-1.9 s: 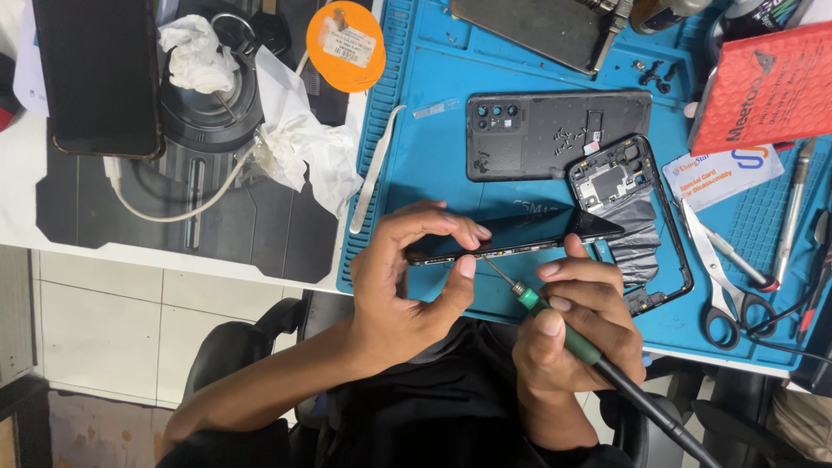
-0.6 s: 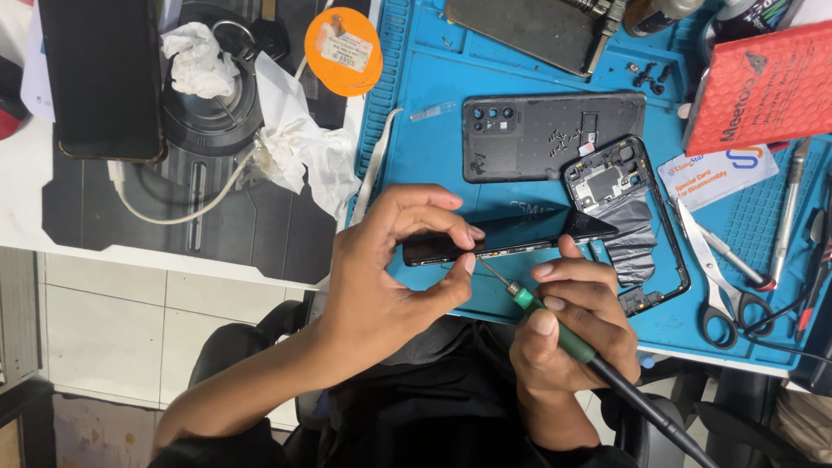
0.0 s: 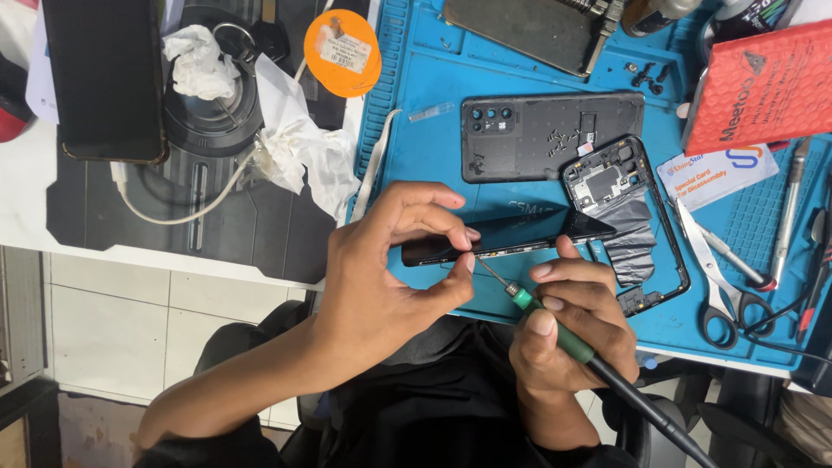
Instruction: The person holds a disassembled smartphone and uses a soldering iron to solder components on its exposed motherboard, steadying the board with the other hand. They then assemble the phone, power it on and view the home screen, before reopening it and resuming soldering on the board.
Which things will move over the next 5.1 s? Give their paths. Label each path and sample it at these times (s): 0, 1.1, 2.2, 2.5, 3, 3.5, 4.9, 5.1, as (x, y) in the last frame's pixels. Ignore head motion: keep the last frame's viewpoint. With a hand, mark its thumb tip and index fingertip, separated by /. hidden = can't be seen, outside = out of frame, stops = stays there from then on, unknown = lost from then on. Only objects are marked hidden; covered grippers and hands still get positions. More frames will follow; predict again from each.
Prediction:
left hand: (469, 261)/(452, 201) (470, 261)/(463, 212) (469, 263)/(463, 212) (472, 265)/(467, 211) (470, 263)/(469, 206) (467, 264)/(463, 216) (461, 260)/(459, 236) (462, 264)/(458, 242)

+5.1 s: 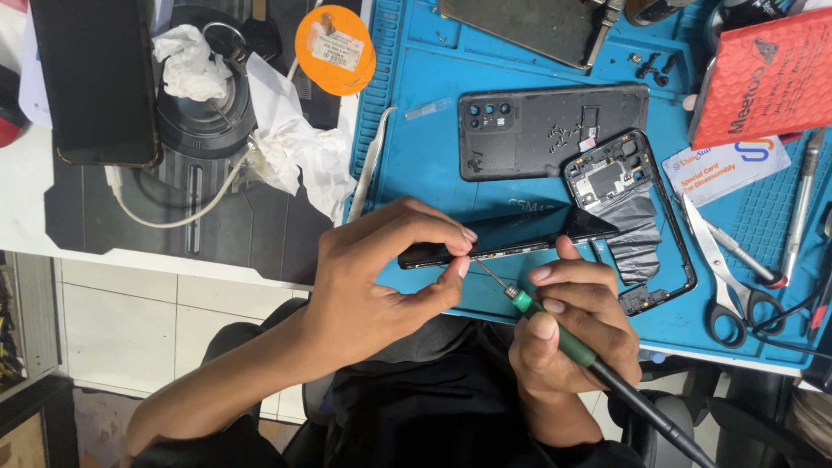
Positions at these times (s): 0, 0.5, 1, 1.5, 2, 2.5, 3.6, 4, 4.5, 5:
left hand: (464, 262)/(459, 240) (454, 283)/(463, 266) (445, 273)/(455, 260) (440, 277)/(454, 259) (445, 272)/(459, 253) (445, 280)/(454, 257) (468, 259)/(450, 258) (471, 260)/(452, 264) (466, 262)/(451, 261) (468, 261)/(457, 252)

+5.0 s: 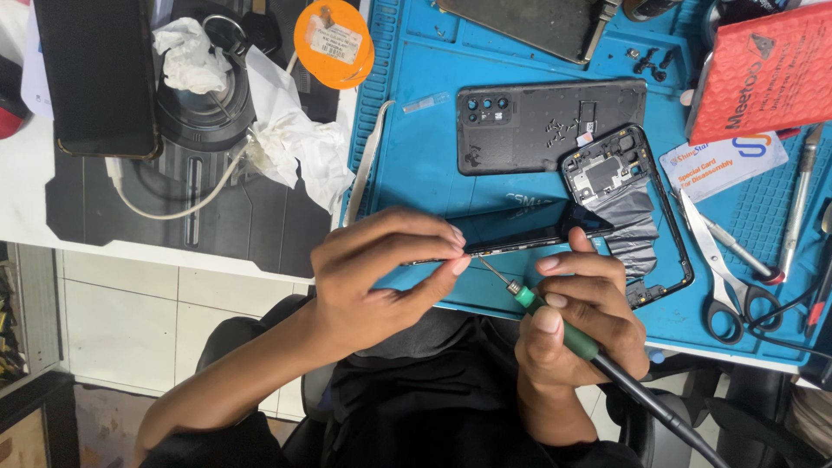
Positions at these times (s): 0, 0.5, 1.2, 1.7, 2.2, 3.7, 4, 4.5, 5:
green-handled soldering iron: (588, 351) (590, 347) (603, 342) (607, 342) (605, 340) (594, 337) stops
left hand: (465, 256)/(454, 247) (464, 255)/(454, 244) (413, 239)/(417, 239) (455, 237)/(453, 224) (460, 250)/(459, 234) (451, 252)/(449, 242) (450, 257)/(454, 240) (453, 250)/(454, 241) (457, 253)/(456, 240)
right hand: (545, 311)/(562, 299) (550, 308)/(568, 299) (564, 311)/(580, 294) (569, 312)/(587, 296) (567, 311)/(585, 295) (553, 304)/(572, 290) stops

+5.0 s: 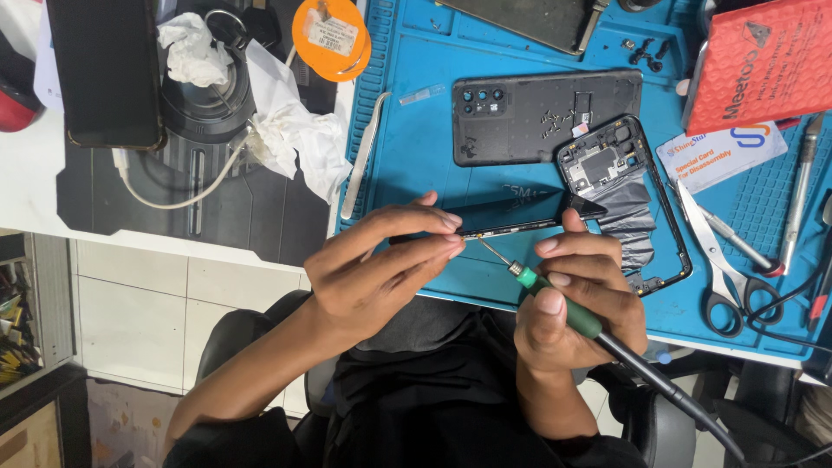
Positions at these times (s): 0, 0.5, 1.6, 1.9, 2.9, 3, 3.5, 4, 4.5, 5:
disassembled smartphone body with screen: (498, 220) (500, 221) (501, 219) (500, 219) (499, 217) (499, 218) (500, 217) (499, 217) (503, 220) (512, 168)
green-handled soldering iron: (591, 328) (594, 329) (595, 330) (593, 329) (591, 327) (591, 327) (592, 328) (591, 328) (630, 333) (609, 172)
left hand: (458, 247)/(456, 234) (467, 255)/(455, 237) (466, 242)/(451, 235) (461, 240)/(445, 223) (463, 238)/(452, 225) (461, 240)/(453, 228) (468, 238)/(451, 225) (461, 241)/(448, 226) (451, 236)/(447, 227) (466, 214)/(445, 187)
right hand: (552, 293)/(571, 282) (555, 293)/(573, 282) (555, 295)/(574, 284) (554, 294)/(573, 282) (552, 295)/(570, 280) (552, 297)/(570, 281) (552, 297)/(568, 283) (553, 299)/(569, 284) (587, 304)/(618, 278) (544, 160)/(560, 141)

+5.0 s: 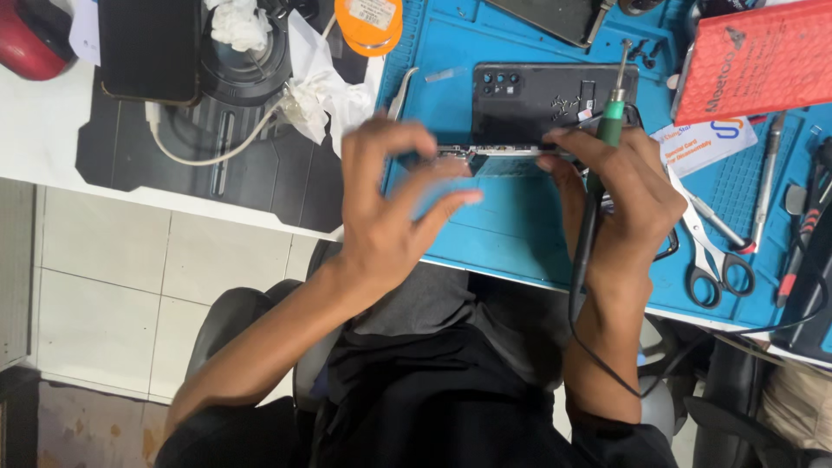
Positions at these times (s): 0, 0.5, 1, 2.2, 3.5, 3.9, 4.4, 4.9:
disassembled smartphone body with screen: (514, 157) (512, 153) (504, 155) (500, 170) (517, 200) (516, 212) stops
green-handled soldering iron: (602, 162) (595, 162) (584, 164) (587, 188) (609, 221) (617, 237) stops
curved metal tweezers: (395, 109) (395, 109) (395, 109) hidden (435, 133) (446, 157) (446, 169) (443, 170)
left hand: (468, 199)/(451, 172) (452, 217)/(461, 195) (443, 198)/(448, 188) (471, 151)/(474, 139) (442, 153)/(460, 115) (447, 177)/(455, 170) (447, 187)/(460, 178) (447, 190)/(459, 181)
right hand: (542, 152)/(560, 132) (535, 150)/(557, 139) (527, 156)/(549, 146) (519, 172)/(547, 156) (547, 204)/(573, 193) (551, 215)/(584, 204) (551, 217)/(588, 206) (547, 219)/(588, 211)

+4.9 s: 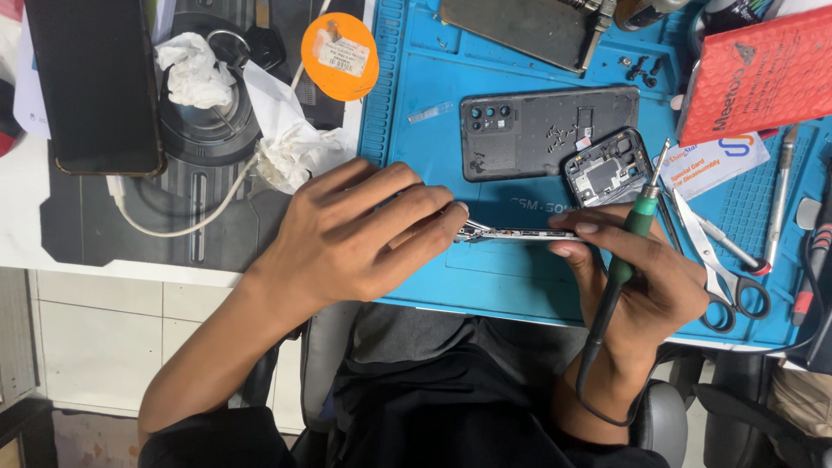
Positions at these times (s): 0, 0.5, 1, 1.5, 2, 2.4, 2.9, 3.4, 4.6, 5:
green-handled soldering iron: (623, 263) (621, 262) (622, 263) (620, 265) (619, 264) (618, 264) (617, 263) (617, 263) (641, 286) (661, 349)
curved metal tweezers: (435, 212) (427, 213) (429, 215) (430, 216) (425, 219) (424, 219) (423, 215) (422, 216) (444, 254) (442, 256)
left hand: (441, 216)/(454, 209) (436, 216)/(447, 211) (437, 217)/(451, 216) (438, 220)/(452, 219) (428, 217)/(447, 220) (429, 216)/(441, 221) (424, 215)/(443, 215) (426, 214)/(442, 216) (464, 260)/(457, 242) (459, 249)/(456, 248)
right hand: (548, 237)/(591, 230) (549, 236)/(587, 227) (549, 238)/(590, 229) (547, 238)/(587, 230) (547, 238)/(586, 230) (548, 238)/(587, 230) (546, 238)/(584, 230) (546, 239)/(583, 231) (586, 260)/(623, 233) (638, 377)/(630, 287)

